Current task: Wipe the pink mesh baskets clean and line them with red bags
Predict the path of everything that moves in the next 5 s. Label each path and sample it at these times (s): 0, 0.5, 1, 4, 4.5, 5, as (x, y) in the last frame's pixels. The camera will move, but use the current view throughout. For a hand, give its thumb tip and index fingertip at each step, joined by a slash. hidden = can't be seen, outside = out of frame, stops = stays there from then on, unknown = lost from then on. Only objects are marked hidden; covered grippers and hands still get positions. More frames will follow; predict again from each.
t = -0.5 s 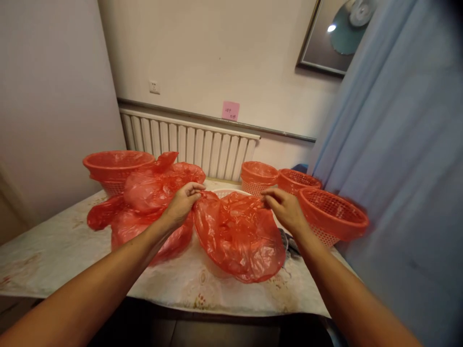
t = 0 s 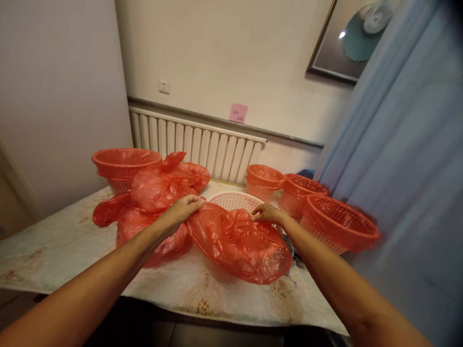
empty red plastic bag: (240, 241) (236, 245) (238, 255) (239, 219) (243, 217) (247, 220)
right hand: (256, 218)/(255, 218) (252, 210)/(251, 213) (238, 235)/(237, 236) (283, 217)/(282, 213) (286, 229)/(285, 222) (285, 239)/(285, 228)

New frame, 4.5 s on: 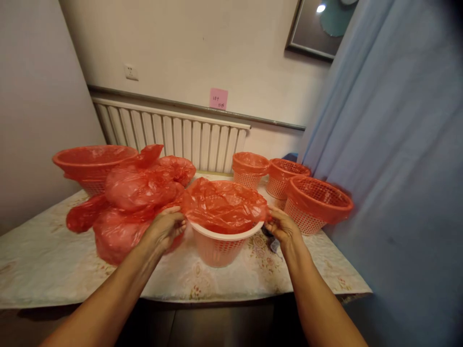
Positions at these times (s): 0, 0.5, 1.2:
left hand: (186, 217)/(185, 207) (191, 218)/(201, 209) (196, 248)/(195, 256)
right hand: (267, 212)/(266, 206) (266, 222)/(266, 212) (261, 229)/(262, 219)

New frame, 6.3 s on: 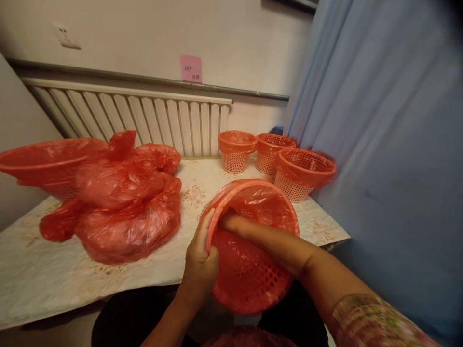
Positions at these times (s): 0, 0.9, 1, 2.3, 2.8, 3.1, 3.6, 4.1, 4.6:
empty red plastic bag: (253, 241) (217, 195) (218, 192) (217, 196) (215, 198) stops
pink mesh basket: (250, 251) (216, 208) (218, 206) (218, 208) (216, 209) (217, 210) (216, 212) stops
left hand: (213, 245)/(211, 208) (188, 186)/(189, 174) (188, 182)/(185, 171) (208, 229)/(212, 219) (193, 226)/(200, 219) (196, 226)/(201, 229) (199, 229)/(202, 232) (198, 231)/(198, 234) (204, 235)/(203, 237)

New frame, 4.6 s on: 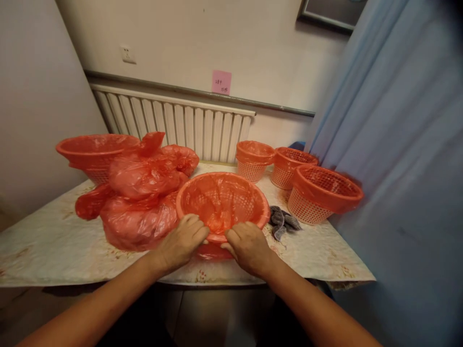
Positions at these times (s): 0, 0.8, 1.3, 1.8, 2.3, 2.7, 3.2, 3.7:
empty red plastic bag: (223, 207) (219, 209) (230, 190) (271, 167) (269, 172) (270, 174) stops
pink mesh basket: (222, 219) (217, 220) (227, 199) (268, 179) (266, 184) (266, 186) stops
left hand: (208, 239)/(207, 241) (185, 205)/(188, 196) (179, 213)/(174, 205) (202, 252)/(203, 243) (201, 255)/(202, 246) (199, 256)/(203, 248) (200, 254)/(203, 246) (200, 252)/(201, 243)
right hand: (220, 244)/(230, 241) (241, 242)/(238, 237) (260, 213)/(257, 219) (282, 186)/(279, 189) (280, 183)/(278, 185) (280, 185)/(278, 187) (279, 185)/(277, 187) (279, 190)/(276, 181)

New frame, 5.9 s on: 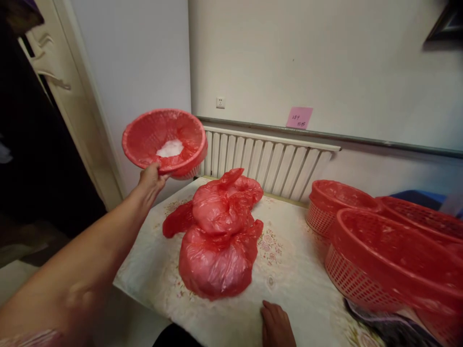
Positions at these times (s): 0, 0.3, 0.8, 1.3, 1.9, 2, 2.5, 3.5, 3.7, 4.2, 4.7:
pink slotted mesh basket: (168, 147) (188, 122) (320, 283) outside outside outside outside stops
red bag with white tissue: (165, 142) (185, 118) (311, 265) (333, 309) (337, 311) (339, 313) (340, 311) (338, 328) (338, 324) (320, 301) (321, 300)
left hand: (160, 163)/(160, 155) (166, 166)/(168, 152) (268, 316)/(271, 276) (293, 321)/(288, 320) (289, 334)/(280, 322) (289, 335)/(281, 319) (280, 317)/(282, 308) outside outside (253, 264)/(250, 266) (265, 269)/(264, 261)
right hand: (272, 322)/(260, 312) (270, 325)/(262, 313) (374, 346)/(359, 331) outside outside outside outside outside outside (458, 325)/(443, 317) (405, 307)/(391, 298)

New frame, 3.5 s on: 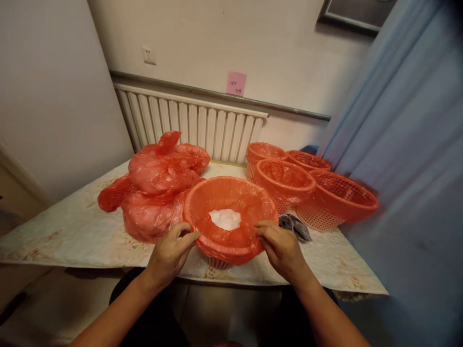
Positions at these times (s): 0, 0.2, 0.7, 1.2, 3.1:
red bag with white tissue: (230, 218) (229, 215) (229, 213) (231, 214) (223, 210)
left hand: (192, 240)/(201, 237) (194, 233)/(198, 238) (176, 198)/(177, 202) (188, 201)/(188, 197) (209, 173)/(204, 172)
right hand: (263, 236)/(255, 237) (267, 225)/(265, 229) (280, 198)/(279, 198) (266, 199)/(264, 199) (245, 174)/(249, 176)

